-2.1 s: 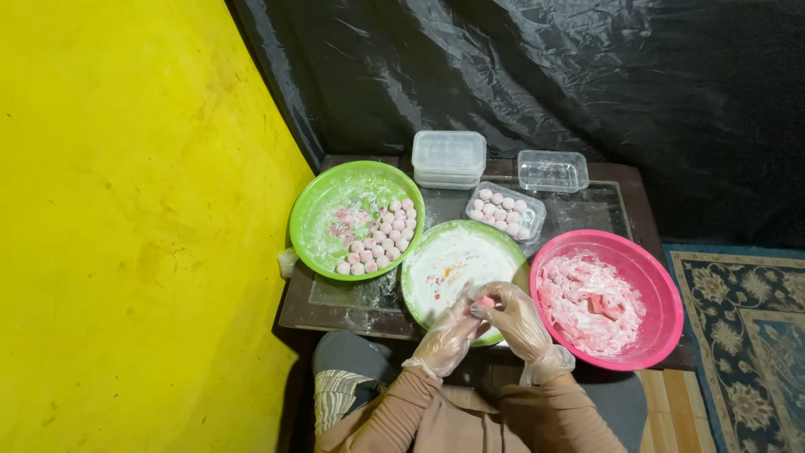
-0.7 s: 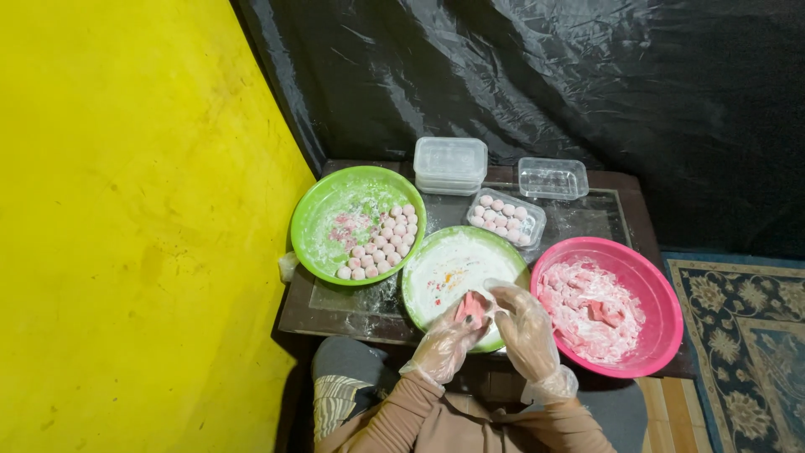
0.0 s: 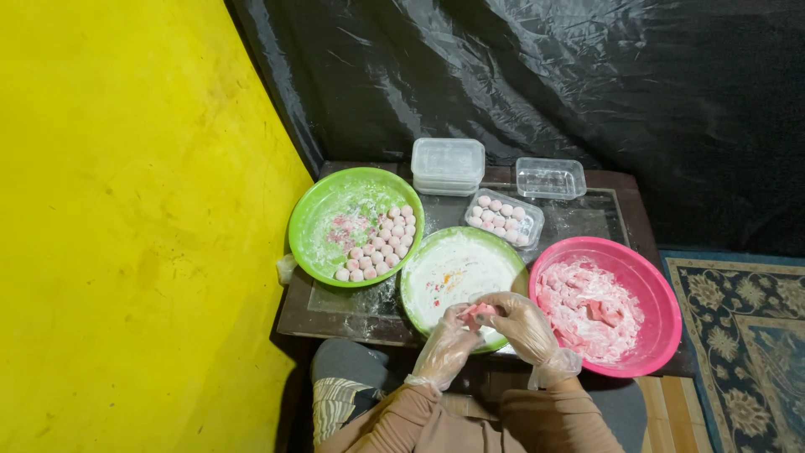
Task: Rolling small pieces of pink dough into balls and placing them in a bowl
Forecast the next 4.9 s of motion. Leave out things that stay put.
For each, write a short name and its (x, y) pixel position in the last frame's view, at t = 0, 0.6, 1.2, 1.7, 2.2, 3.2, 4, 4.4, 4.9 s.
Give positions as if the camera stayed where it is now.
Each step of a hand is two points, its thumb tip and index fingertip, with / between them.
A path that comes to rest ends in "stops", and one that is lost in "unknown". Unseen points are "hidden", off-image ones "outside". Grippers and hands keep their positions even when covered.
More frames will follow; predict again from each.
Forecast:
small piece of pink dough: (477, 312) (482, 313) (488, 322) (469, 303) (480, 317) (473, 326) (476, 320) (486, 324) (489, 327)
left hand: (477, 331)/(475, 313) (470, 325)/(475, 335) (484, 343)/(499, 335) (462, 316)/(478, 302) (470, 318)/(477, 313) (455, 312)/(495, 318) (479, 324)/(485, 324) (485, 334)/(490, 343) (486, 353)/(498, 343)
right hand: (477, 315)/(471, 308) (472, 319)/(467, 303) (502, 283)/(491, 295) (492, 331)/(474, 283) (475, 329)/(470, 297) (482, 309)/(476, 303) (471, 337)/(470, 298) (486, 314)/(477, 313) (499, 288)/(483, 301)

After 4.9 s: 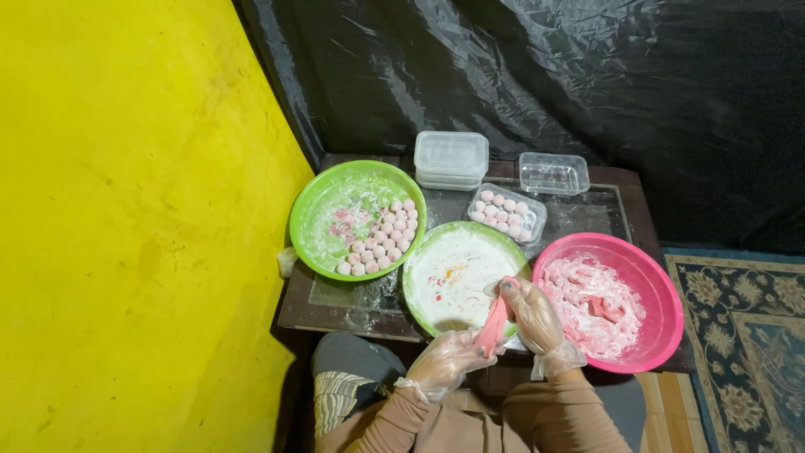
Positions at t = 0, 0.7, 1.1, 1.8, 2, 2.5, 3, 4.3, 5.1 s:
small piece of pink dough: (494, 322) (481, 313) (485, 314) (482, 315) (471, 318) (479, 314) (483, 310) (471, 315) (488, 316)
left hand: (492, 348)/(504, 338) (489, 325)/(496, 302) (483, 327)/(480, 321) (470, 328)/(484, 313) (458, 311)/(477, 299) (476, 322)/(480, 307) (486, 323)/(488, 328) (478, 327)/(485, 311) (476, 321)/(478, 335)
right hand: (505, 283)/(489, 296) (485, 331)/(480, 288) (486, 310)/(482, 302) (501, 293)/(487, 299) (490, 325)/(471, 305) (478, 334)/(476, 296) (485, 308)/(476, 308) (501, 330)/(483, 299) (494, 290)/(483, 300)

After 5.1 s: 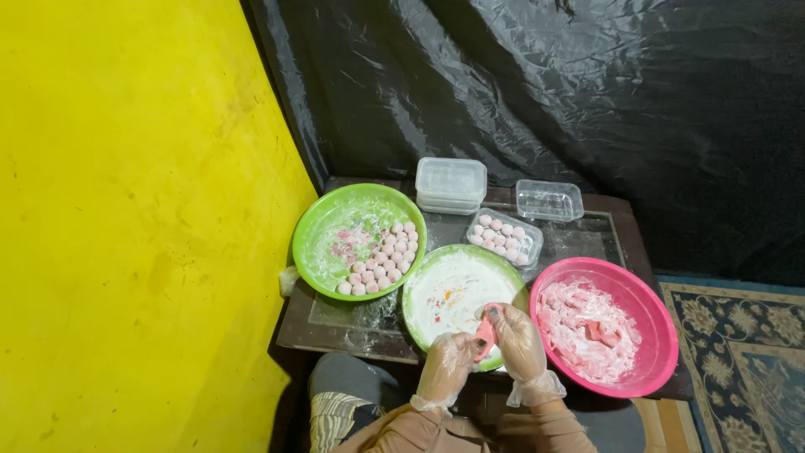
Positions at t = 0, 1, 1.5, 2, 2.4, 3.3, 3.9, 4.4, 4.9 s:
small piece of pink dough: (485, 332) (468, 326) (473, 334) (483, 341) (484, 344) (477, 335) (496, 331) (460, 328) (466, 338)
left hand: (474, 338)/(476, 352) (475, 334)/(480, 316) (469, 333)/(475, 351) (491, 360)/(494, 348) (478, 361)/(492, 343) (484, 340)/(492, 328) (480, 357)/(496, 364) (447, 320)/(466, 299) (463, 337)/(475, 338)
right hand: (491, 306)/(481, 317) (487, 345)/(481, 307) (473, 347)/(466, 318) (489, 313)/(477, 322) (505, 300)/(489, 318) (477, 337)/(470, 331) (509, 308)/(503, 331) (465, 345)/(461, 318) (474, 359)/(468, 306)

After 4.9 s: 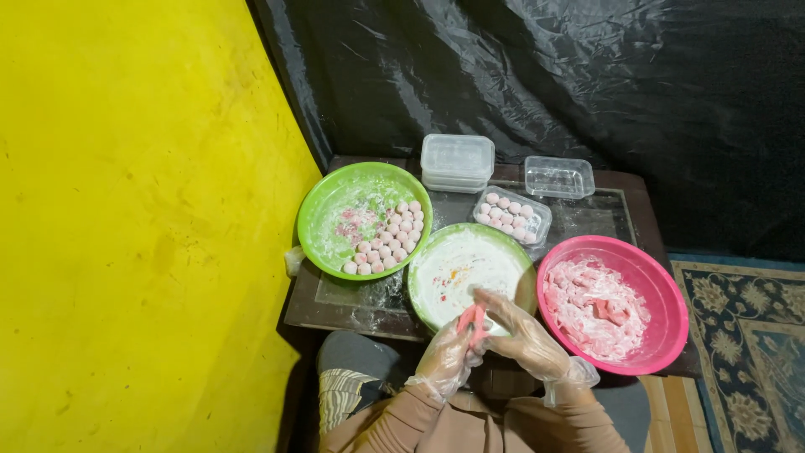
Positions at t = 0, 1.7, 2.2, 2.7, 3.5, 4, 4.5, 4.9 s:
small piece of pink dough: (473, 321) (490, 327) (478, 323) (489, 312) (490, 320) (486, 313) (469, 311) (469, 318)
left hand: (470, 320)/(483, 321) (490, 334)/(498, 341) (458, 311)/(496, 314) (460, 311)/(475, 306) (481, 327)/(493, 324) (468, 325)/(488, 314) (469, 319)/(471, 302) (474, 320)/(477, 317)
right hand: (482, 342)/(475, 289) (497, 311)/(488, 313) (485, 312)/(481, 300) (490, 317)/(486, 311) (497, 297)/(488, 306) (512, 292)/(492, 289) (488, 325)/(489, 287) (476, 326)/(472, 304)

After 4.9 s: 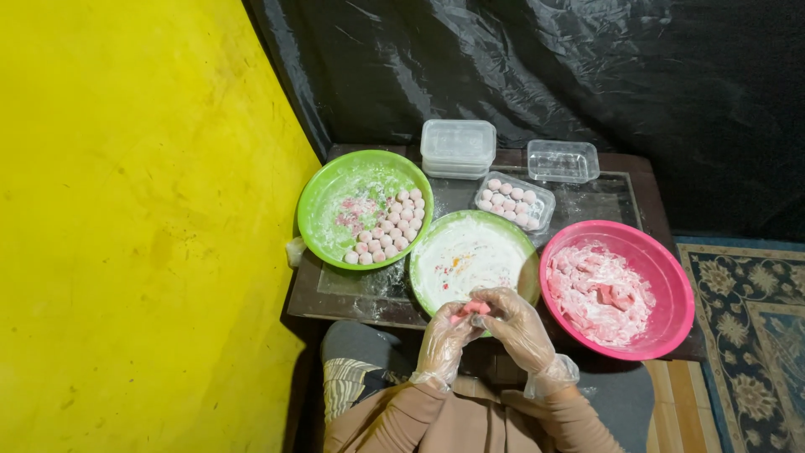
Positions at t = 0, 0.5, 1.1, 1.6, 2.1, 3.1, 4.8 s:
small piece of pink dough: (472, 310) (491, 318) (476, 315) (479, 309) (482, 313) (484, 313) (470, 315)
left hand: (477, 312)/(480, 308) (489, 332)/(498, 311) (450, 291)/(487, 287) (481, 318)/(480, 295) (486, 318)/(493, 310) (441, 294)/(492, 288) (425, 295)/(481, 286)
right hand: (479, 318)/(474, 296) (501, 289)/(491, 294) (489, 313)/(480, 292) (495, 315)/(488, 286) (487, 320)/(483, 294) (492, 308)/(486, 285) (471, 315)/(475, 319)

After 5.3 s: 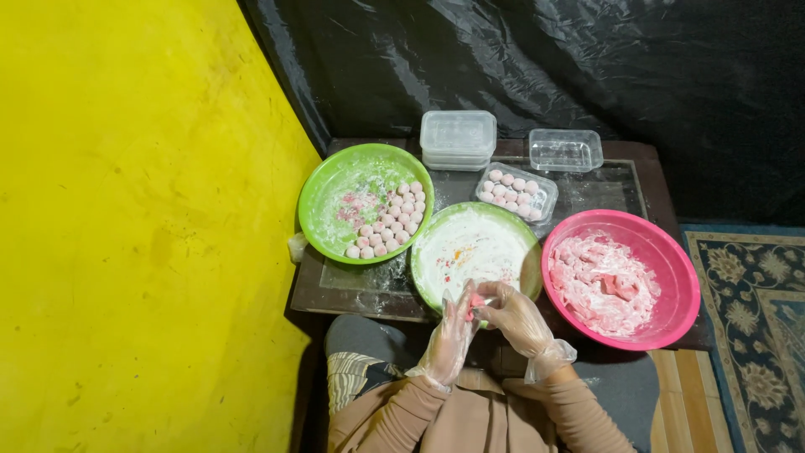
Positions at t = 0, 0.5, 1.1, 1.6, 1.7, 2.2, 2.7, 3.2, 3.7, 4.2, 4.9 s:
small piece of pink dough: (475, 305) (457, 303) (467, 318) (453, 314) (454, 315) (458, 313) (465, 316) (465, 321) hidden hidden hidden
left hand: (455, 306)/(472, 282) (420, 300)/(447, 276) (417, 280)/(446, 267) (422, 289)/(448, 273) (422, 291)/(449, 277) (440, 286)/(466, 289) (454, 285)/(467, 291) (457, 293)/(469, 286) (433, 315)/(430, 272) (421, 340)/(422, 290) (403, 276)/(471, 262)
right hand: (478, 308)/(476, 292) (462, 318)/(458, 300) (473, 323)/(460, 302) (459, 320)/(451, 301) (456, 322)/(450, 301) (462, 323)/(452, 299) (475, 293)/(463, 289) (457, 293)/(450, 260) (440, 303)/(446, 261) (429, 330)/(438, 284) (453, 286)/(466, 246)

